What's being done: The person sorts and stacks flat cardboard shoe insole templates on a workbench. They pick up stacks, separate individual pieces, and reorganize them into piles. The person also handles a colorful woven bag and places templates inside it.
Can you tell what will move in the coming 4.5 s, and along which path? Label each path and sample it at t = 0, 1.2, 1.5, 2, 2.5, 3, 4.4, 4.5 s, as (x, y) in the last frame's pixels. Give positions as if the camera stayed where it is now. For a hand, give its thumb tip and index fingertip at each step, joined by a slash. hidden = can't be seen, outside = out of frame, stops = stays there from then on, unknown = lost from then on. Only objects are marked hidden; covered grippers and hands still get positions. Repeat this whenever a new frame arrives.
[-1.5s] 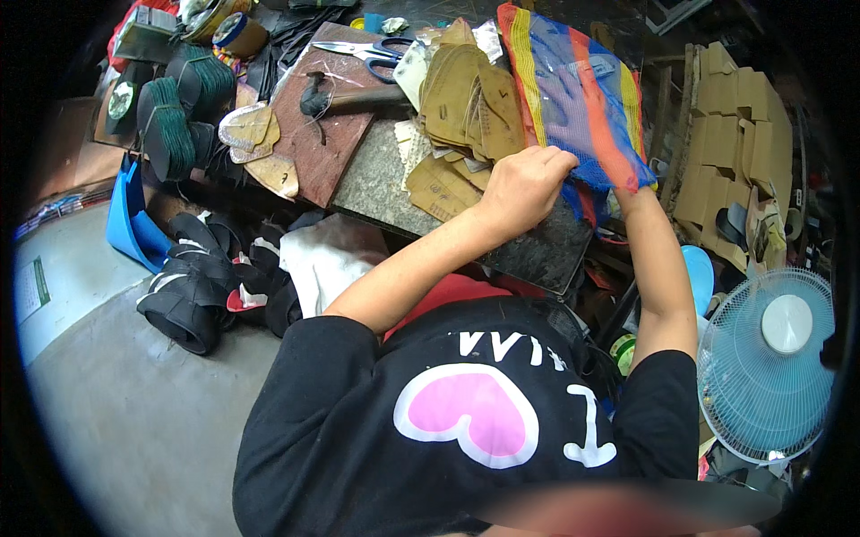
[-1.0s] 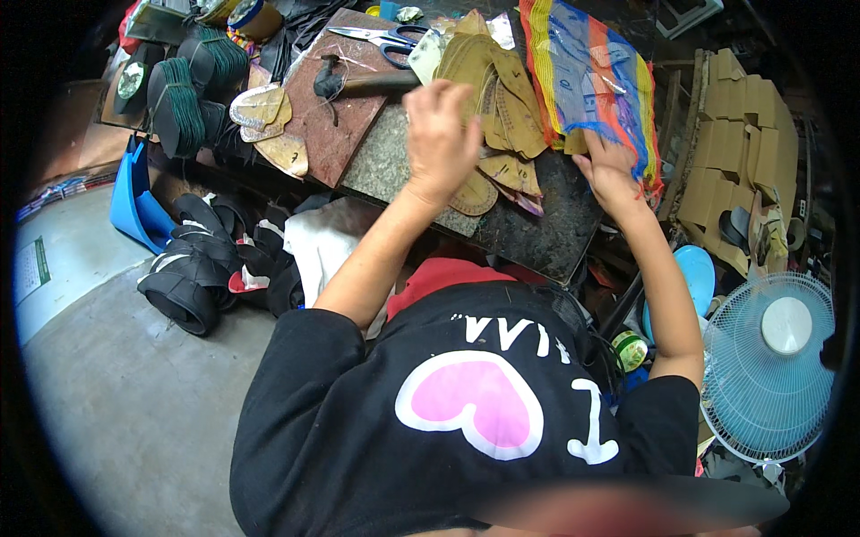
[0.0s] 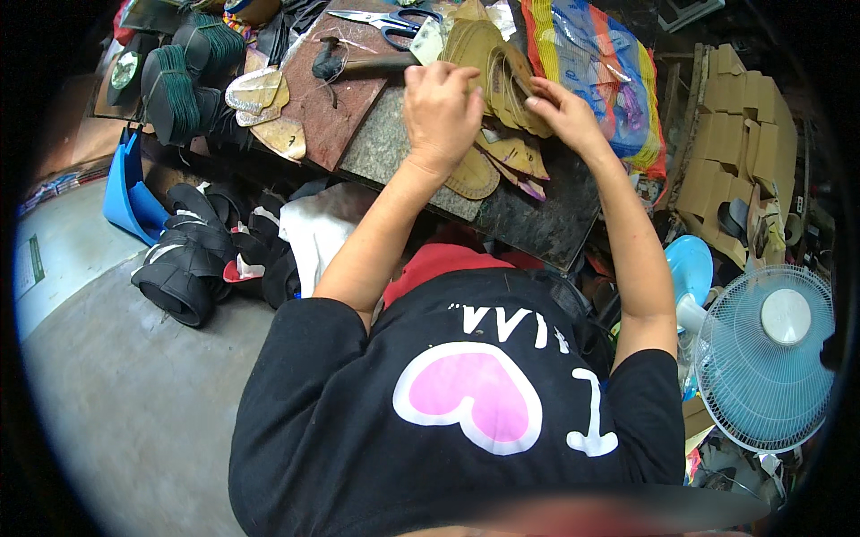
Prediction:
stack of brown insole templates: (494, 74) (520, 78) (517, 85) (509, 76) (522, 73) (530, 78) (537, 79) (537, 82)
left hand: (477, 92)/(473, 69) (519, 91)/(526, 78) (516, 101)/(523, 84) (506, 93)/(502, 68) (495, 89)/(489, 64) (509, 94)/(502, 69) (492, 83)/(487, 63) (499, 85)/(493, 65)
right hand: (529, 99)/(532, 81) (548, 91)/(558, 69) (555, 96)/(561, 93) (554, 80)/(553, 70) (586, 86)/(583, 81) (574, 96)/(568, 89) (585, 95)/(578, 81) (578, 97)/(573, 83)

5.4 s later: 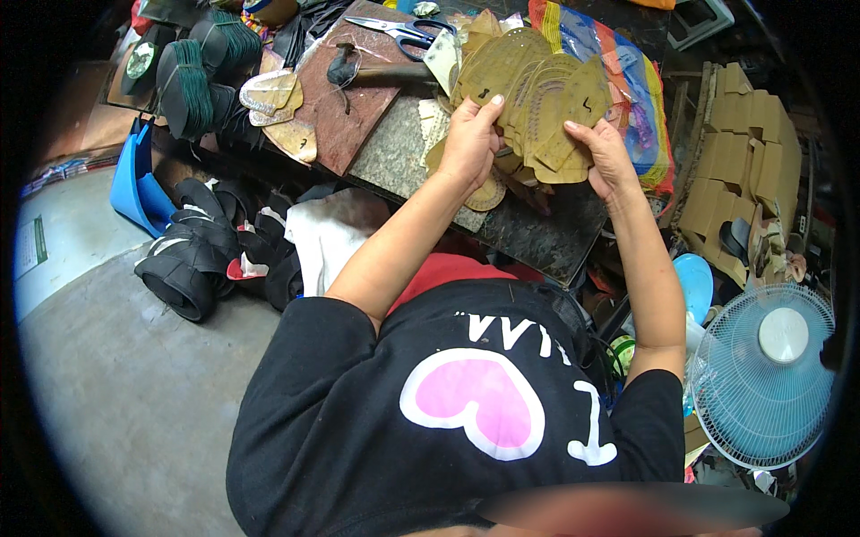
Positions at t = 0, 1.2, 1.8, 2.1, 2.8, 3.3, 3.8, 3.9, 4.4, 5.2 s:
stack of brown insole templates: (540, 101) (593, 139) (590, 124) (584, 143) (557, 132) (574, 138) (589, 137) (581, 138) (575, 131) (496, 122)
glossy rectangular brown templates: hidden hidden hidden hidden (485, 68) (485, 68) (489, 69) (492, 62) (521, 90) (428, 82)
left hand: (503, 102)/(506, 90) (525, 98)/(520, 78) (519, 66)/(532, 74) (556, 96)/(563, 104) (511, 108)/(507, 87) (536, 123)/(533, 103) (468, 89)/(455, 55) (468, 84)/(459, 53) (506, 98)/(491, 78) (416, 90)/(416, 79)
right hand: (569, 121)/(562, 106) (599, 146)/(595, 132) (614, 130)/(596, 122) (591, 145)/(578, 130) (565, 132)/(554, 123) (585, 133)/(587, 106) (601, 131)/(595, 118) (591, 132)/(586, 119) (583, 127)/(579, 112) (508, 121)/(503, 88)

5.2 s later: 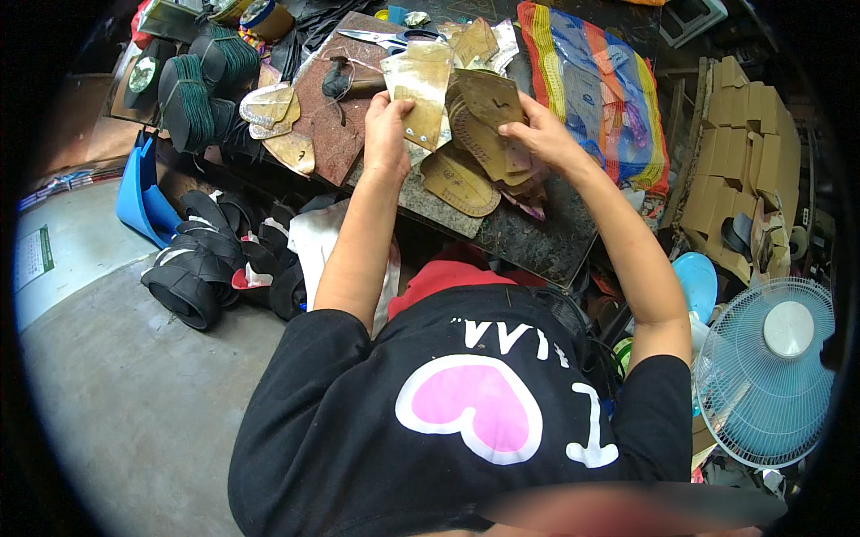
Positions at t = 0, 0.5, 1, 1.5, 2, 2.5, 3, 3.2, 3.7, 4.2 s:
colorful striped woven bag: (598, 97) (598, 97) (598, 97) (598, 97) (598, 97) (598, 97) (585, 90) (590, 82) (599, 68) (584, 63)
stack of brown insole templates: (489, 128) (483, 127) (616, 119) (587, 170) (566, 145) (597, 134) (681, 174) (661, 200) hidden hidden
single brown insole template: (460, 183) (460, 183) (460, 183) (459, 186) (542, 143) (599, 125) hidden hidden hidden hidden
glossy rectangular brown templates: (419, 91) (416, 89) (433, 79) stops
left hand: (410, 100)/(409, 89) (407, 99)/(404, 88) (417, 78)/(394, 56) (447, 182)/(439, 146) (521, 152)/(500, 122) (590, 153)/(554, 93) (586, 169)/(596, 159) (604, 134)/(600, 128) (650, 128)/(660, 115) (655, 122)/(659, 109)
right hand: (501, 127)/(495, 94) (491, 125)/(497, 95) (626, 108)/(620, 97) (601, 161)/(590, 151) (579, 132)/(573, 114) (610, 135)/(609, 111) (697, 172)/(690, 160) (673, 200)/(655, 170) (620, 92)/(609, 83) (591, 129)/(593, 107)

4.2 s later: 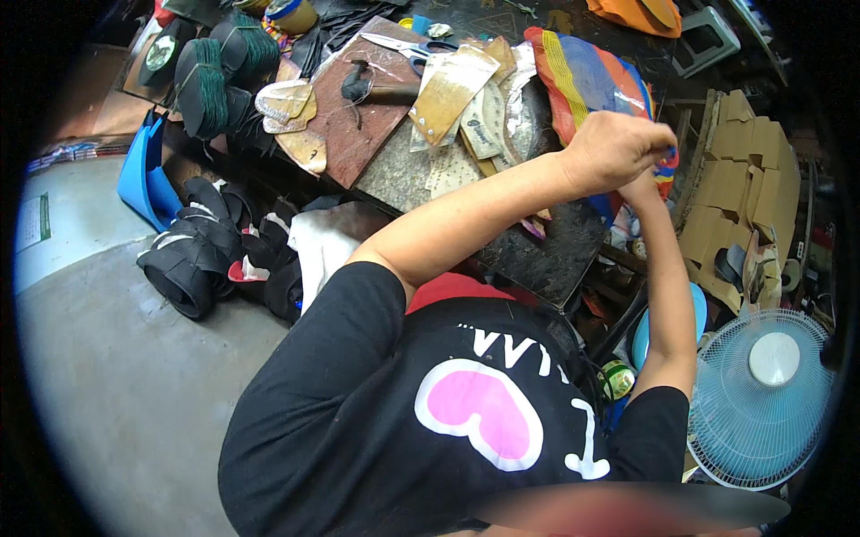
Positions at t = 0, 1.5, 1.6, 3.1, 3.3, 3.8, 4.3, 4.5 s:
colorful striped woven bag: (598, 91) (594, 119) stops
glossy rectangular brown templates: (450, 94) (584, 88) (586, 86) (426, 138) (436, 139) (428, 141) (450, 147) (408, 138)
curved white paper template: (484, 121) (484, 121) (484, 121) (496, 94) (510, 142) (513, 123) hidden hidden
long curved brown templates: (510, 178) (510, 178) (510, 178) (510, 178) (510, 178) (499, 128) (503, 101) (501, 115)
left hand: (661, 154)/(666, 143) (407, 102)/(414, 77) (405, 100)/(417, 83) (433, 128)/(447, 124) (447, 127)/(459, 124) (443, 134)/(459, 128) (460, 132)/(475, 130) (427, 128)/(440, 119)
right hand: (597, 155)/(601, 134) (600, 96)/(595, 85) (607, 95)/(601, 84) (499, 140)/(505, 101) (526, 125)/(524, 101) (510, 160)/(522, 137) (493, 170)/(492, 145) (502, 156)/(511, 119)

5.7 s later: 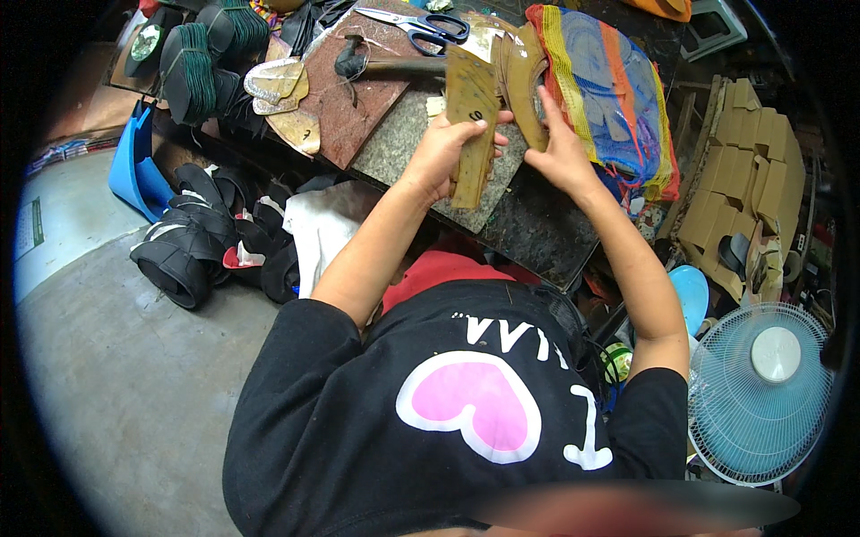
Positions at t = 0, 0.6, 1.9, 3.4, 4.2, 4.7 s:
colorful striped woven bag: (609, 101) (609, 101) (623, 77) (610, 80) stops
glossy rectangular brown templates: (472, 118) (497, 66) hidden hidden hidden hidden
long curved brown templates: (524, 89) (543, 108) (646, 198) hidden hidden hidden
stack of rounded toe templates: (484, 38) (484, 38) (484, 38) (493, 57) (530, 111) (532, 158)
left hand: (480, 120)/(496, 109) (534, 110)/(528, 86) (639, 153)/(691, 148) (492, 119)/(481, 81) (535, 130)/(533, 113) (513, 127)/(505, 101)
right hand: (528, 148)/(542, 88) (537, 138)/(550, 103) (637, 167)/(634, 152) (502, 44)/(522, 31) (556, 114)/(567, 83) (554, 163)/(551, 134)

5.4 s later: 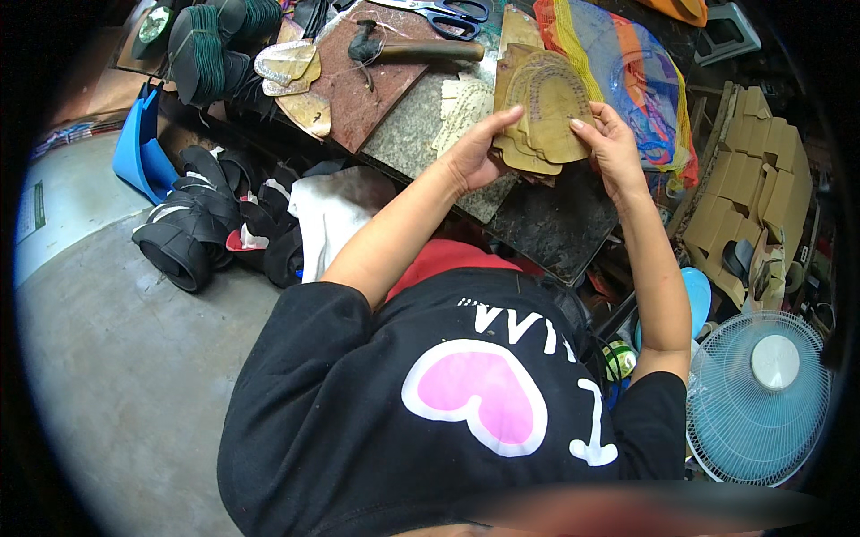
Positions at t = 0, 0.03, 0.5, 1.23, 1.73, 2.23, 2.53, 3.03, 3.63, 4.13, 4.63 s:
stack of rounded toe templates: (543, 110) (543, 110) (533, 99) (538, 101) (543, 97) (546, 104) (548, 107) (553, 110) (548, 108) (589, 124) (582, 121)
wide rectangular brown templates: hidden hidden (478, 60) (488, 59) (479, 56) (489, 62) (501, 76) (507, 87) (502, 78) (507, 113) (493, 109)
left hand: (521, 111)/(541, 109) (514, 105)/(541, 108) (515, 114)/(515, 88) (522, 111)/(524, 87) (505, 99)/(509, 78) (502, 91)/(505, 75) (498, 91)/(507, 81) (504, 97)/(514, 90) (516, 106)/(515, 92) (505, 111)/(497, 92) (469, 60)/(497, 68)
right hand: (571, 120)/(572, 104) (574, 119)/(575, 105) (593, 115)/(589, 98) (572, 124)/(573, 109) (581, 123)/(582, 108) (581, 126)/(581, 107) (580, 129)/(581, 110) (574, 124)/(581, 100) (574, 128)/(580, 102) (597, 133)/(599, 107) (587, 120)/(578, 101)

